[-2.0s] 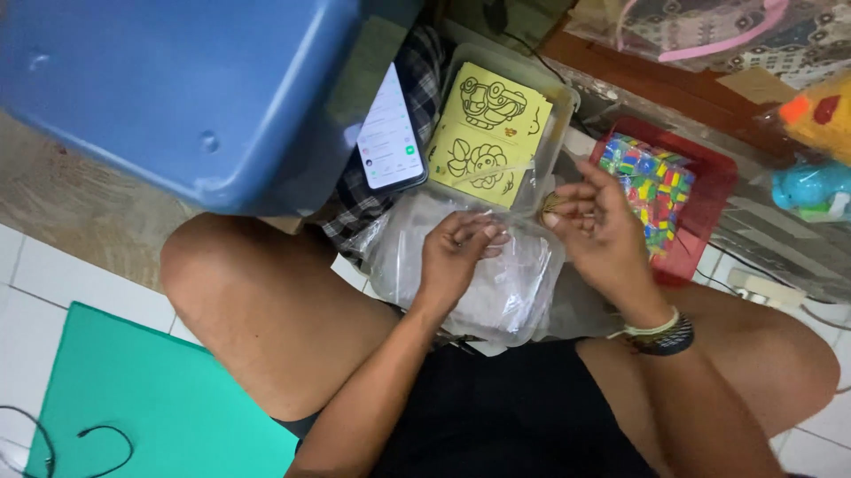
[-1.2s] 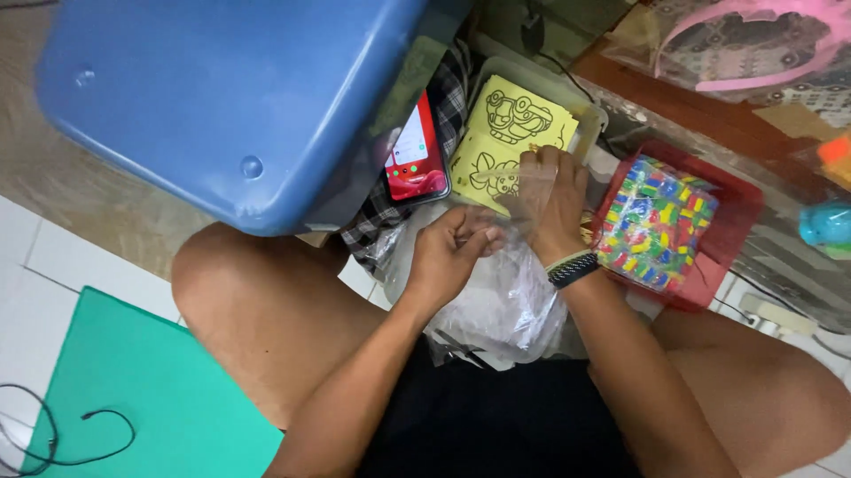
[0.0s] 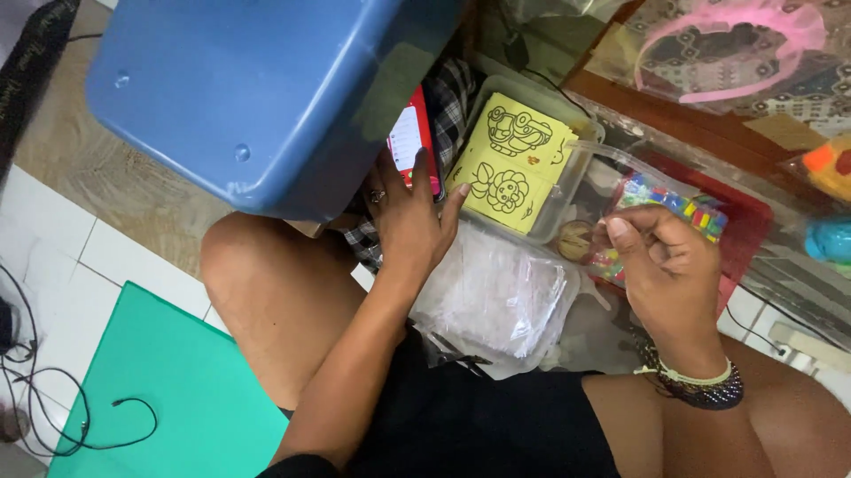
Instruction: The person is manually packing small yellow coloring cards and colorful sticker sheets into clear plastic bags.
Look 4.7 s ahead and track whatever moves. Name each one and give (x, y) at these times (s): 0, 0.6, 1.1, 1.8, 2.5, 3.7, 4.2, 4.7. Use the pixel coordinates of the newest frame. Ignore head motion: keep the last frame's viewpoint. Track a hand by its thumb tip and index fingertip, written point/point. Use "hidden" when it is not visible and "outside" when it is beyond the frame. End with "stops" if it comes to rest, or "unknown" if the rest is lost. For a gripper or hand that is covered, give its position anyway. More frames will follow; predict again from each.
yellow car coloring card: (520, 131) (520, 131) (520, 131) (520, 131) (513, 120) (508, 130) (644, 188) (624, 204)
clear plastic bag: (613, 199) (610, 200) (618, 199) (526, 258) (525, 258) (525, 262) (518, 228) (537, 262)
left hand: (465, 187)/(423, 153) (458, 183)/(415, 148) (478, 194)/(445, 155) (506, 273)/(516, 269) (506, 271)/(519, 270) (505, 272)/(514, 275) (497, 250)/(508, 246) (521, 269)/(531, 261)
right hand: (613, 231)/(609, 227) (612, 232)/(611, 223) (620, 228)/(617, 221) (545, 210)/(540, 193) (533, 160)/(537, 133) (538, 145)/(541, 153) (683, 177)/(705, 143) (681, 203)/(707, 193)

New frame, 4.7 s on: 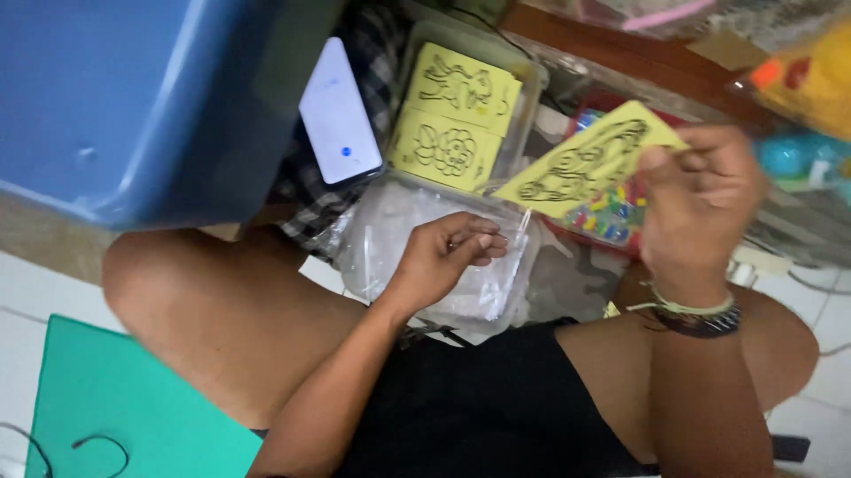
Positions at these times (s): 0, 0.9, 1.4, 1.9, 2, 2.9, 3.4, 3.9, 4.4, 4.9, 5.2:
yellow car coloring card: (589, 163) (551, 170) (522, 187) (490, 230) (479, 238) (470, 254) (476, 258) (465, 244) (469, 220) (394, 192) (395, 191)
clear plastic bag: (501, 234) (500, 243) (486, 239) (488, 229) (481, 225) (479, 235) (486, 234) (472, 218) (473, 193) (375, 157) (374, 157)
left hand: (485, 242)/(495, 233) (487, 246)/(502, 231) (485, 241)/(497, 228) (487, 239)/(483, 243) (485, 237)/(482, 242) (475, 235)/(483, 219) (481, 241)/(487, 229) (468, 224)/(475, 210) (466, 225)/(465, 225) (399, 197)/(392, 192) (396, 197)/(391, 193)
right hand: (646, 155)/(673, 141) (601, 159)/(618, 124) (573, 171)/(575, 149) (521, 208)/(519, 187) (508, 223)/(504, 208) (528, 191)/(531, 170) (526, 182)/(533, 163) (524, 192)/(544, 150) (537, 169)/(536, 161) (532, 154)/(525, 146) (568, 145)/(564, 145)

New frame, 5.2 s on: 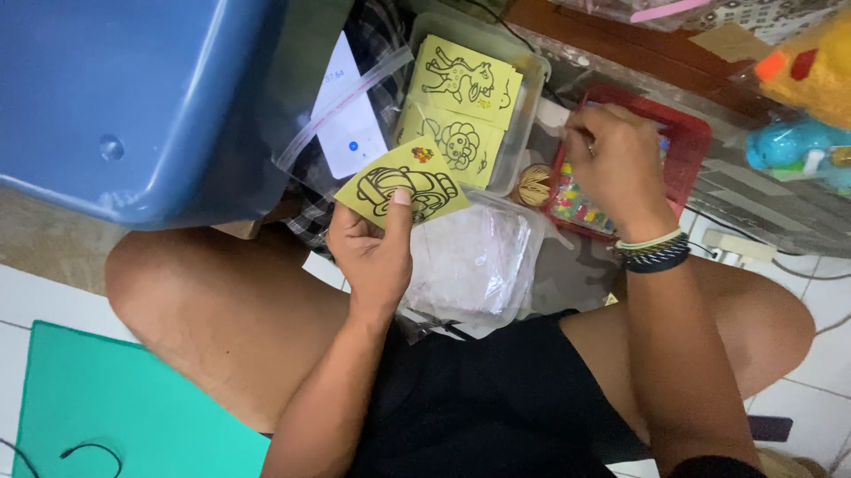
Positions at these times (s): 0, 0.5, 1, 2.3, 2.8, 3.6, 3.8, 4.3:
yellow car coloring card: (403, 187) (463, 200) (468, 202) (473, 209) (472, 207) (472, 207) (485, 214) (506, 234)
clear plastic bag: (379, 154) (458, 170) (465, 175) (473, 182) (472, 181) (474, 180) (494, 191) (513, 217)
wooden toothpick: hidden hidden hidden hidden hidden (621, 185) (589, 195) (558, 196)
left hand: (402, 193)/(397, 189) (461, 203)/(456, 205) (467, 206)/(464, 208) (465, 208)/(467, 203) (465, 208)/(466, 203) (462, 214)/(465, 196) (474, 221)/(477, 206) (491, 238)/(497, 224)
right hand: (568, 136)/(564, 137) (543, 210)/(537, 207) (562, 178)/(559, 175) (521, 194)/(527, 194) (521, 193)/(526, 194) (602, 179)/(602, 177) (615, 204)/(634, 208) (583, 208)/(603, 204)

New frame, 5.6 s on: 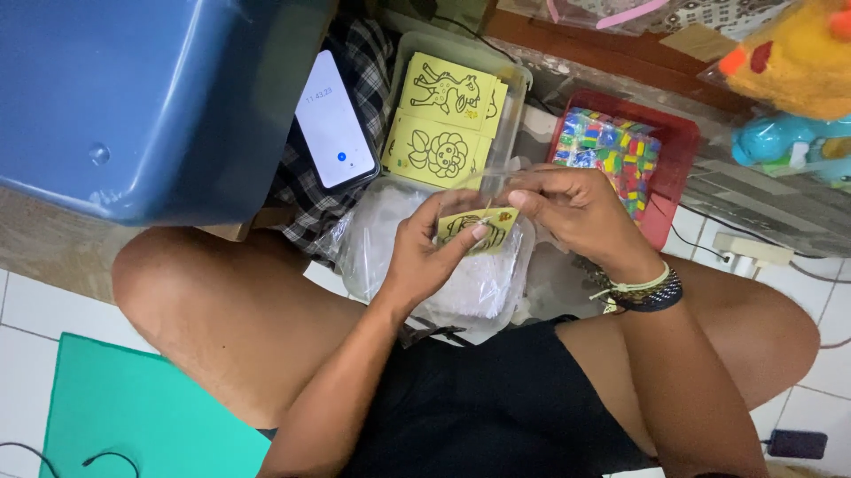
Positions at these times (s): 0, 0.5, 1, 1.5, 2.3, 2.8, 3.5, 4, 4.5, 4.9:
yellow car coloring card: (477, 230) (486, 205) (459, 219) (462, 222) (485, 203) (600, 309) (689, 391) (627, 341) hidden hidden
clear plastic bag: (483, 214) (491, 185) (462, 199) (462, 220) (485, 203) (600, 309) (689, 391) (627, 341) hidden hidden
left hand: (481, 231)/(472, 196) (461, 212)/(434, 177) (446, 206)/(442, 174) (452, 205)/(450, 192) (454, 203)/(450, 202) (460, 252)/(458, 225) (412, 235)/(422, 219) (416, 246)/(427, 235) (468, 235)/(488, 210) (453, 234)/(461, 215)
right hand: (515, 196)/(507, 195) (536, 169)/(526, 174) (504, 193)/(514, 136) (494, 208)/(491, 194) (506, 190)/(513, 187) (644, 186)/(644, 178) (701, 398)/(706, 399) (638, 348)/(645, 346) (751, 374)/(757, 363) (585, 257)/(625, 197)

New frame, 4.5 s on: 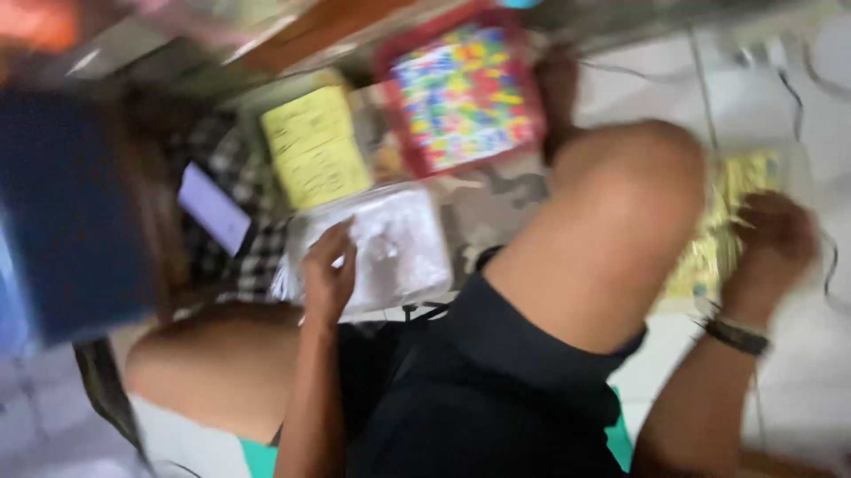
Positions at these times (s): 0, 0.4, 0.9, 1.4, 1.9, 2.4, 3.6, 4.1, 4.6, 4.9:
yellow deer coloring card: (307, 123) (307, 123) (307, 123) (307, 123) (307, 123) (307, 123) (288, 131) (291, 131) (299, 135) (312, 145)
clear plastic bag: hidden hidden (322, 275) (339, 265) (323, 259) (324, 264) (310, 273) (311, 261) (291, 256) (305, 257)
left hand: (351, 251)/(352, 225) (322, 261)/(318, 245) (319, 272)/(281, 230) (340, 262)/(335, 242) (321, 259)/(319, 246) (324, 257)/(318, 247) (303, 276)/(307, 262) (310, 268)/(312, 259) (296, 259)/(299, 248) (303, 251)/(308, 243)
right hand: (758, 215)/(758, 199) (363, 236)/(347, 179) (327, 244)/(323, 244) (330, 232)/(336, 243) (313, 243)/(316, 218) (314, 253)/(307, 221) (291, 159)/(275, 144) (281, 140)/(283, 138) (242, 126)/(227, 112) (281, 132)/(271, 122)

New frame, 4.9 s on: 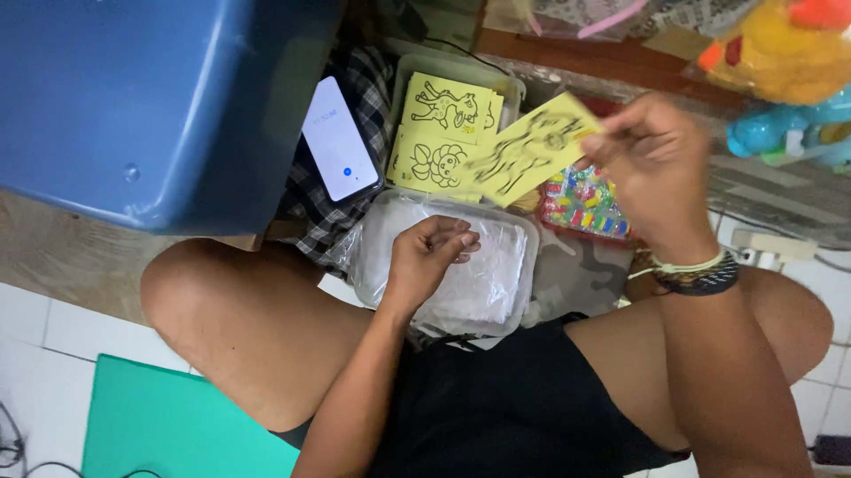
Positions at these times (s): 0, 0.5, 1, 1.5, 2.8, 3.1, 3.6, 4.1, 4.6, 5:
yellow deer coloring card: (532, 150) (568, 159) (528, 124) (508, 119) (463, 176) (447, 208) (458, 201) (435, 200) stops
clear plastic bag: (460, 244) (497, 246) (468, 224) (467, 224) (467, 195) (452, 202) (458, 188) (435, 184) stops
left hand: (467, 239)/(468, 232) (505, 233)/(503, 224) (478, 201)/(478, 187) (471, 205)/(476, 200) (464, 195)/(463, 203) (458, 196)/(462, 187) (457, 212)/(452, 205) (437, 205)/(431, 204) stops
right hand: (588, 143)/(607, 136) (613, 156)/(635, 147) (564, 140)/(574, 109) (560, 138)/(561, 113) (498, 176)/(494, 159) (480, 203)/(474, 188) (537, 147)/(536, 130) (539, 207)/(541, 184) (561, 180)/(558, 168) (576, 176)/(576, 173)

